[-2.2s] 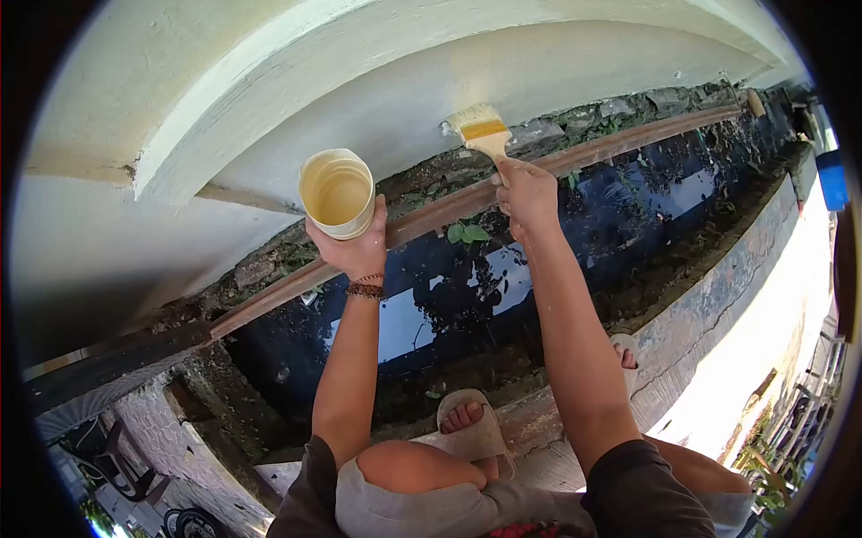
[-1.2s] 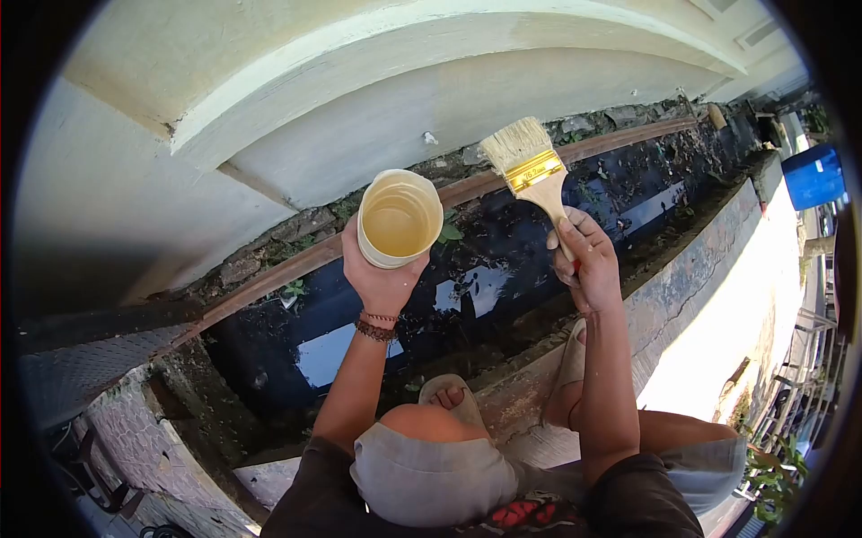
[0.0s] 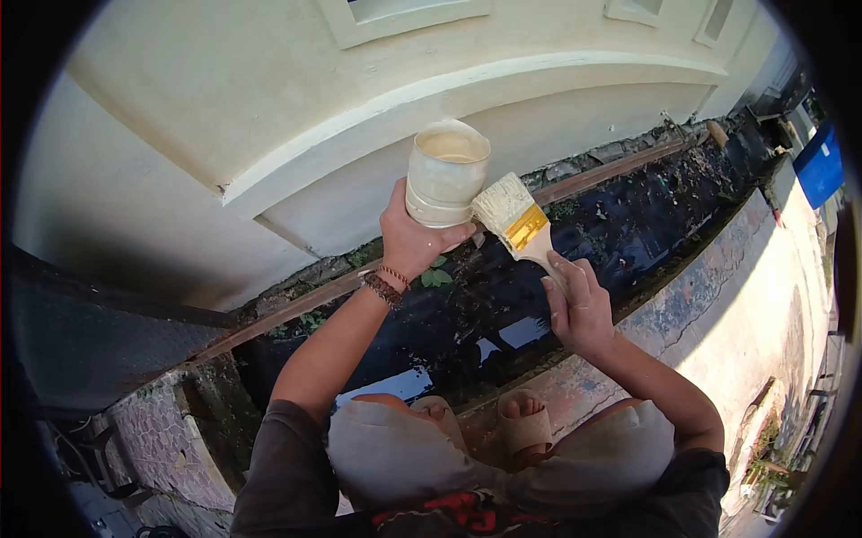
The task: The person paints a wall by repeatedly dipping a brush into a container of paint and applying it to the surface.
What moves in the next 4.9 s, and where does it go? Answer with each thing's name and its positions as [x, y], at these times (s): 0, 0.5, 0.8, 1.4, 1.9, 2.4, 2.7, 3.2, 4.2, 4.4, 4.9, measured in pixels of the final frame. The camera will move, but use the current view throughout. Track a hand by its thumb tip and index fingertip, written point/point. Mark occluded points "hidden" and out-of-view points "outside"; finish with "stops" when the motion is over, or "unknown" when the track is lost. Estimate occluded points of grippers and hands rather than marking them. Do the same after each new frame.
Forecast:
cream plastic paint container: [447, 172] [365, 203] [295, 257] [296, 240] [375, 276] [365, 293] [359, 298] [371, 306] stops
wooden paintbrush with red tip: [535, 246] [589, 207] [727, 139] [613, 244] [550, 238] [436, 280] [416, 281] [347, 323] [342, 310] [354, 322] [346, 323]
left hand: [472, 227]/[432, 184] [411, 265]/[376, 215] [340, 313]/[300, 266] [342, 307]/[303, 254] [392, 325]/[361, 265] [381, 331]/[337, 279] [378, 328]/[334, 282] [388, 317]/[335, 279] [356, 291]/[319, 261] [365, 294]/[324, 262] [371, 301]/[321, 266]
right hand: [551, 281]/[558, 250] [604, 229]/[589, 228] [725, 149]/[711, 147] [616, 254]/[603, 267] [565, 264]/[567, 249] [503, 356]/[498, 246] [449, 206]/[434, 236] [346, 325]/[357, 304] [366, 316]/[333, 293] [392, 321]/[348, 314] [391, 326]/[342, 318]

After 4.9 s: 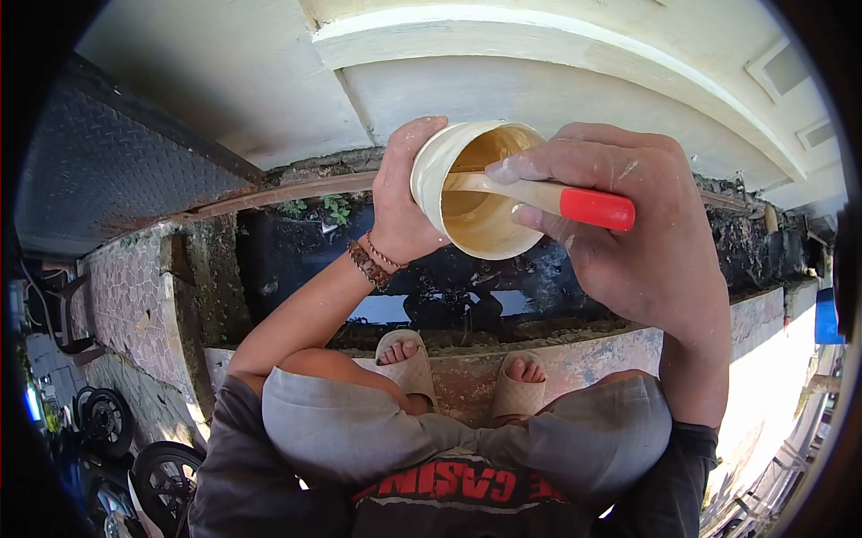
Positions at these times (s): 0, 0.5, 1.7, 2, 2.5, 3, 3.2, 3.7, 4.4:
cream plastic paint container: [478, 191] [469, 159] [469, 214] [469, 186] [483, 170] [489, 235] [495, 241] [491, 216] [363, 150]
wooden paintbrush with red tip: [505, 187] [486, 172] [504, 206] [507, 185] [519, 176] [541, 226] [545, 229] [583, 201] [576, 180]
left hand: [476, 191]/[443, 125] [479, 225]/[446, 131] [467, 223]/[451, 156] [469, 235]/[452, 150] [482, 239]/[469, 151] [476, 263]/[483, 195] [480, 267]/[490, 200] [476, 261]/[480, 190] [398, 190]/[378, 153]
right hand: [555, 215]/[514, 176] [557, 237]/[507, 194] [547, 191]/[533, 177] [552, 229]/[535, 189] [551, 242]/[534, 198] [572, 213]/[564, 204] [576, 216]/[566, 209] [611, 215]/[608, 192] [606, 179]/[599, 176]

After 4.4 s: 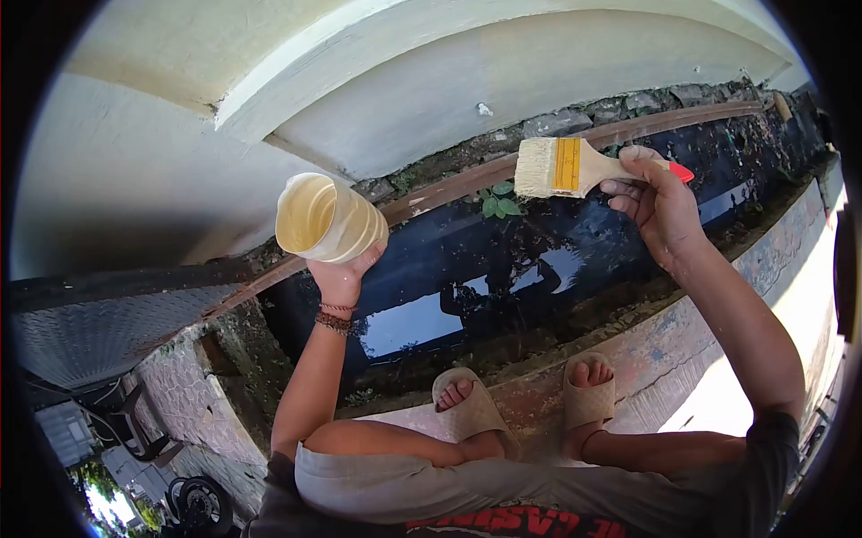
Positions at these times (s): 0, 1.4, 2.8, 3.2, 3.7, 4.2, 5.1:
cream plastic paint container: [330, 219] [320, 212] [323, 210] [323, 211] [326, 207] [329, 202] [329, 189]
wooden paintbrush with red tip: [593, 168] [498, 78] [457, 100] [428, 97] [427, 123] [497, 90] [503, 121]
left hand: [386, 248]/[349, 213] [352, 221]/[323, 201] [359, 213]/[329, 197] [356, 214]/[334, 199] [368, 210]/[335, 193] [372, 203]/[336, 188] [367, 187]/[324, 182]
right hand: [631, 157]/[619, 152] [514, 109]/[512, 97] [469, 121]/[475, 114] [442, 125]/[448, 116] [438, 139]/[446, 132] [505, 118]/[510, 113] [510, 126]/[516, 127]

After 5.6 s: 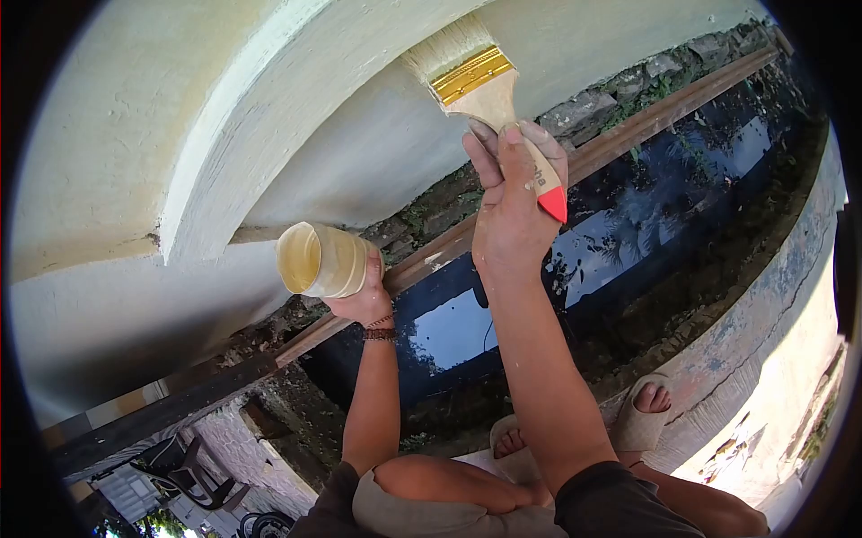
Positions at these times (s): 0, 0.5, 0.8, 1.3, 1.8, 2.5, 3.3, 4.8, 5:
wooden paintbrush with red tip: [488, 102] [472, 97] [513, 163] [499, 144] [408, 144] [455, 163] [425, 177] [502, 152] [479, 153]
right hand: [515, 138]/[519, 130] [487, 133]/[503, 118] [516, 166]/[525, 161] [505, 151]/[516, 146] [420, 178]/[442, 161] [461, 180]/[475, 171] [430, 201]/[442, 193] [504, 160]/[517, 158] [478, 159]/[489, 156]

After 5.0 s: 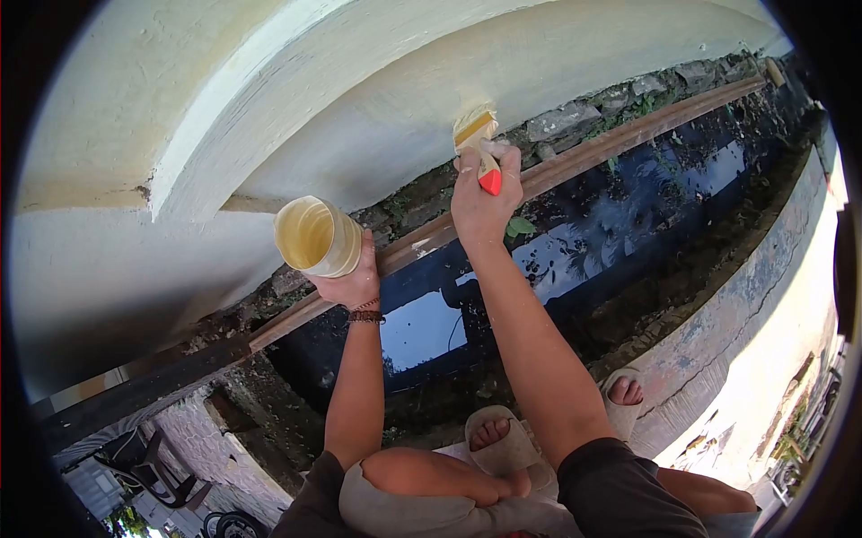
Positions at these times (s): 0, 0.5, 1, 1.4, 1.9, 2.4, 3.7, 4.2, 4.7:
cream plastic paint container: [319, 237] [320, 237] [320, 237] [313, 250] [384, 309] [460, 352] [552, 396] [541, 400] [549, 402]
wooden paintbrush with red tip: [480, 144] [477, 154] [400, 156] [380, 200] [626, 370] [721, 494] outside hidden outside
left hand: [369, 231]/[305, 238] [370, 231]/[305, 240] [369, 230]/[305, 241] [365, 245]/[303, 247] [423, 334]/[344, 307] [493, 401]/[423, 336] [558, 377]/[433, 369] [573, 393]/[414, 379] [561, 387]/[441, 386]
right hand: [478, 150]/[488, 148] [460, 154]/[472, 150] [412, 186]/[429, 170] [413, 227]/[429, 199] [663, 373]/[655, 350] [767, 484]/[769, 444] outside unknown

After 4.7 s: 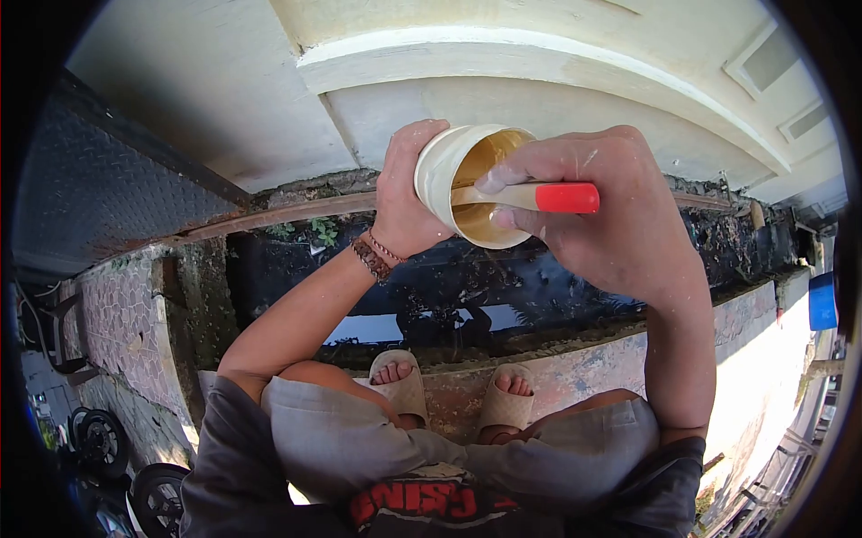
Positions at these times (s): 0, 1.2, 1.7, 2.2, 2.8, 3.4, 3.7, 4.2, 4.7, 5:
cream plastic paint container: [474, 184] [464, 227] [407, 206] [281, 295] [208, 345] [205, 354] [210, 343] [207, 341] [207, 335] [206, 333]
wooden paintbrush with red tip: [496, 196] [527, 214] [565, 180] [388, 161] [411, 140] [409, 120] [411, 128] [397, 115] [375, 129] [367, 134]
left hand: [480, 199]/[446, 131] [456, 255]/[457, 184] [404, 249]/[390, 189] [317, 318]/[294, 289] [253, 367]/[217, 323] [258, 371]/[205, 333] [263, 359]/[207, 319] [261, 361]/[205, 313] [257, 355]/[204, 306] [256, 351]/[202, 306]
right hand: [524, 214]/[510, 182] [561, 200]/[558, 191] [587, 165]/[578, 162] [399, 172]/[402, 166] [406, 159]/[419, 153] [402, 140]/[415, 134] [403, 142]/[417, 139] [388, 134]/[402, 131] [367, 144]/[381, 140] [359, 148]/[371, 144]

